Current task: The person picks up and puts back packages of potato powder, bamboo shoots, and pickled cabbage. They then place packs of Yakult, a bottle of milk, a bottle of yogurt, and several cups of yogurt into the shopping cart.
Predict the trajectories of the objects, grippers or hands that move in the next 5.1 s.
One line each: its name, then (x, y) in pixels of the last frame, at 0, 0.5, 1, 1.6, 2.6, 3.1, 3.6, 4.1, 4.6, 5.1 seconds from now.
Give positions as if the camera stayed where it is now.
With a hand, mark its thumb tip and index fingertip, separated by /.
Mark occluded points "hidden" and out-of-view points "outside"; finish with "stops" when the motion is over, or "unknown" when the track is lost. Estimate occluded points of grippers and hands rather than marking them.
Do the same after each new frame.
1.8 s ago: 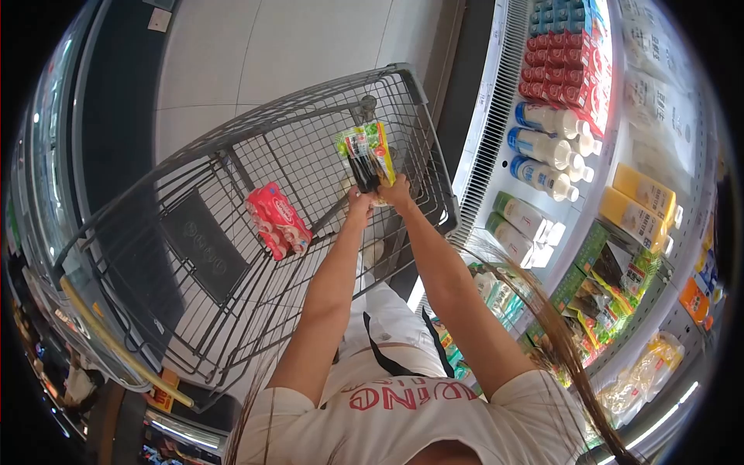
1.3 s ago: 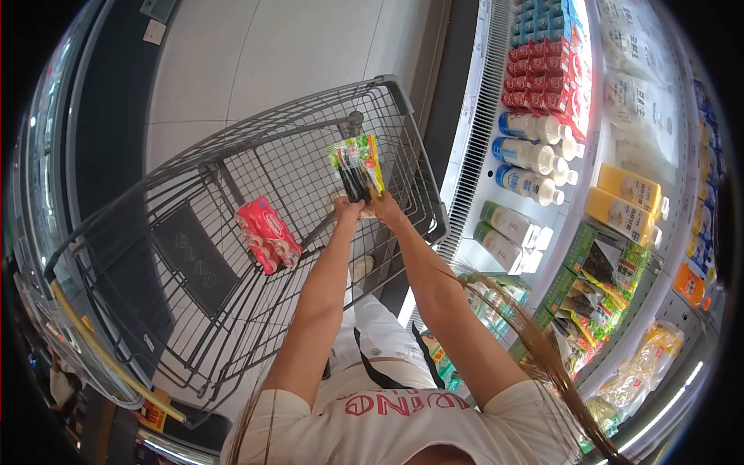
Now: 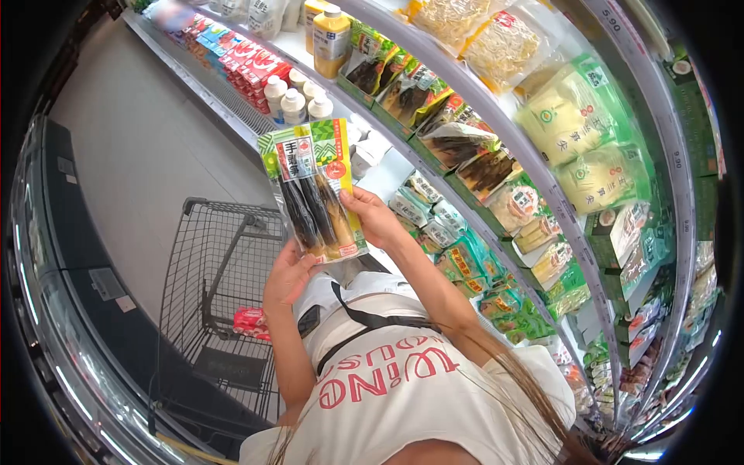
green and yellow bamboo shoot package: (312, 192) (409, 194) (413, 95) stops
wire shopping cart with yellow handle: (223, 308) (223, 308) (223, 308) (223, 308) (223, 308) (223, 308) (223, 308) (238, 328) (193, 294) (156, 240)
left hand: (309, 255)/(310, 233) (384, 241)/(384, 219) (386, 114)/(386, 95) (392, 106)/(388, 90) (338, 258)/(334, 255) (335, 335)/(335, 326) (301, 365)/(297, 359) (257, 362)/(265, 369) (222, 303)/(221, 308) (160, 250)/(163, 255)
right hand: (342, 194)/(328, 189) (424, 198)/(413, 200) (432, 109)/(424, 110) (430, 106)/(426, 110) (422, 275)/(424, 273) (410, 271)/(409, 266) (352, 294)/(351, 292) (281, 320)/(278, 317) (218, 277)/(216, 272) (163, 238)/(165, 231)

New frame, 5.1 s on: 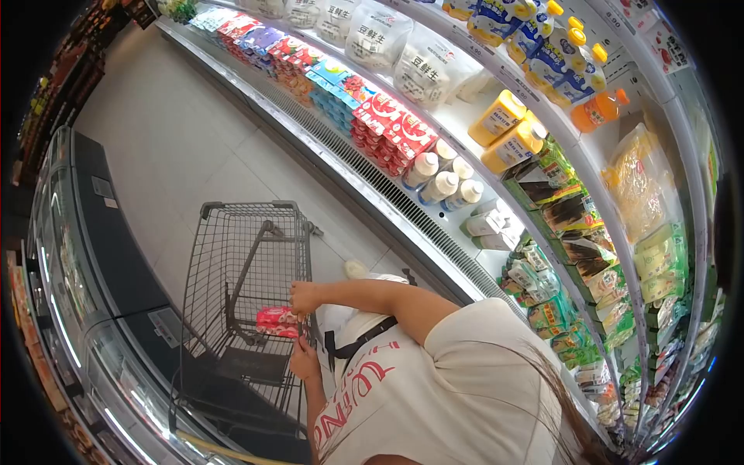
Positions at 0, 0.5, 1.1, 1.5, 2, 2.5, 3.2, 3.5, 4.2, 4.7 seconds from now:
wire shopping cart with yellow handle: (248, 308) (193, 255) (157, 188) (143, 148) (127, 116) (122, 90) (124, 59) (126, 49) (127, 37) (122, 33)
red Yakult pack: (277, 315) (277, 315) (277, 315) (277, 315) (277, 315) (277, 315) (277, 315) (277, 315) (277, 315) (135, 55)
left hand: (303, 338)/(302, 341) (216, 269)/(218, 276) (170, 156)/(172, 167) (156, 116)/(158, 125) (139, 90)/(140, 96) (136, 67)/(136, 72) (137, 44)/(137, 48) (138, 35)/(138, 39) (140, 27)/(140, 30) (140, 50)/(140, 53)
right hand: (303, 322)/(301, 313) (225, 255)/(225, 247) (178, 149)/(178, 145) (160, 115)/(160, 111) (142, 87)/(142, 84) (137, 65)/(138, 63) (138, 43)/(139, 42) (140, 36)/(141, 35) (142, 27)/(142, 27) (138, 24)/(139, 24)

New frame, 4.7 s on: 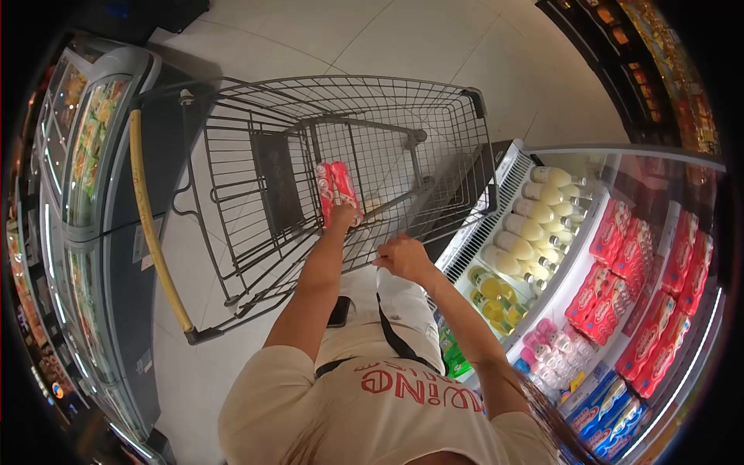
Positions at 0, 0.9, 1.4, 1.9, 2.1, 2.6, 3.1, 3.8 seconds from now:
wire shopping cart with yellow handle: (320, 180) (339, 136) stops
red Yakult pack: (345, 189) (360, 168) (385, 131) (492, 220) (534, 280) (575, 317) (592, 306) (592, 306)
left hand: (357, 211)/(351, 211) (352, 177)/(351, 178) (337, 138)/(336, 132) (429, 166)/(431, 143) (517, 227)/(521, 203) (586, 278)/(599, 273) (591, 292)/(600, 279) (589, 297)/(597, 282)
right hand: (376, 263)/(386, 257) (361, 148)/(360, 142) (440, 116)/(434, 123) (523, 270)/(534, 249) (529, 324)/(548, 317) (559, 342)/(565, 352) (576, 319)/(584, 330) (575, 329)/(579, 333)

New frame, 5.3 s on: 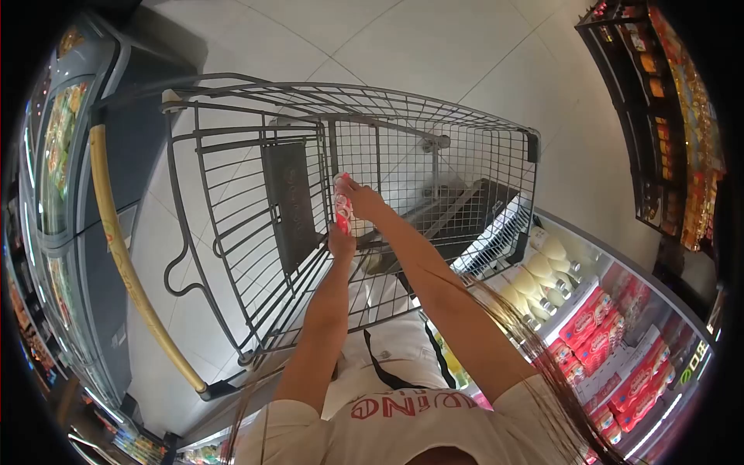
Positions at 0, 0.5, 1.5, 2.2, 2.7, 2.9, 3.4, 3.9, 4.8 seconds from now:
wire shopping cart with yellow handle: (331, 203) (331, 203) (331, 203) (331, 203) (331, 203) (331, 203) (331, 203) (331, 203) (363, 270)
red Yakult pack: (343, 203) (373, 219) (456, 367) (485, 392) (530, 376) (540, 373) stops
left hand: (356, 233)/(337, 225) (359, 237)/(357, 218) (491, 379)/(500, 390) (488, 388)/(488, 377) (540, 371)/(546, 362) (549, 373)/(558, 357) (547, 369)/(559, 355) (452, 330)/(477, 304) (354, 337)/(344, 329)
right hand: (348, 211)/(337, 182) (392, 182)/(399, 174) (505, 396)/(510, 376) (481, 434)/(482, 424) (515, 403)/(521, 407) (526, 392)/(530, 397) (527, 389)/(531, 394) (481, 367)/(499, 363) (363, 336)/(375, 329)

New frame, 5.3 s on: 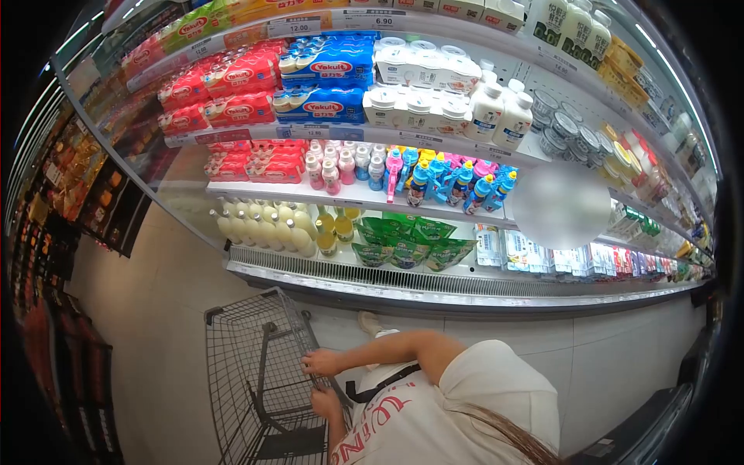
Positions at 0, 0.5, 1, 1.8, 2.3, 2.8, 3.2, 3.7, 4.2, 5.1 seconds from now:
wire shopping cart with yellow handle: (265, 384) (266, 369) (251, 392) stops
left hand: (322, 385)/(319, 390) (357, 407)/(355, 393) (388, 400)/(387, 393) (409, 402)/(406, 395) (383, 371)/(381, 369) (413, 353)/(413, 347) (456, 339)/(458, 329) (450, 338)/(451, 330) (397, 309)/(389, 302) (156, 59)/(139, 61)
right hand: (320, 377)/(310, 372) (427, 349)/(429, 347) (456, 347)/(455, 346) (497, 346)/(500, 343) (487, 346)/(489, 342) (486, 341)/(489, 343) (505, 362)/(502, 366) (474, 326)/(472, 325) (407, 320)/(405, 312) (148, 49)/(152, 36)

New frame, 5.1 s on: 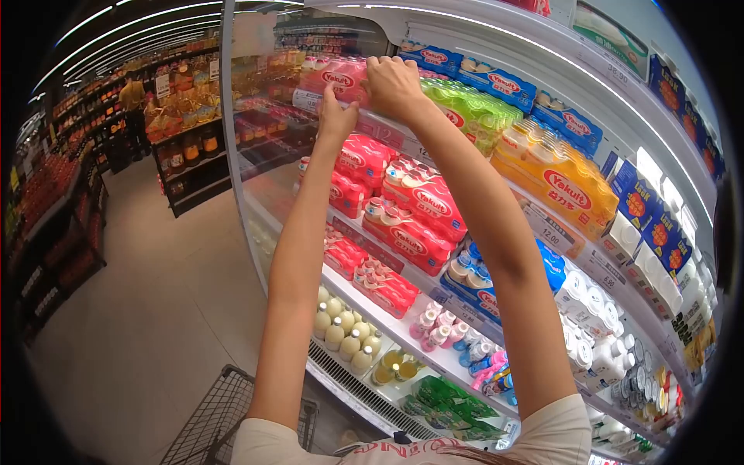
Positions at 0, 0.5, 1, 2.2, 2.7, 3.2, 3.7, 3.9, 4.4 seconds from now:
wire shopping cart with yellow handle: (221, 418) (221, 418) (221, 418) (221, 418) (221, 418) (221, 418) (221, 418) (221, 418) outside
pink Yakult pack: (335, 81) (335, 80) (338, 79) (367, 317) (371, 441) outside outside outside outside
left hand: (356, 101)/(333, 81) (312, 91)/(293, 71) (306, 80)/(305, 62) (296, 335)/(299, 307) (351, 464)/(312, 433) outside outside outside outside
right hand: (363, 83)/(375, 70) (347, 89)/(371, 67) (344, 91)/(350, 69) (441, 286)/(425, 267) (423, 400)/(410, 377) (254, 462)/(251, 447) outside outside outside

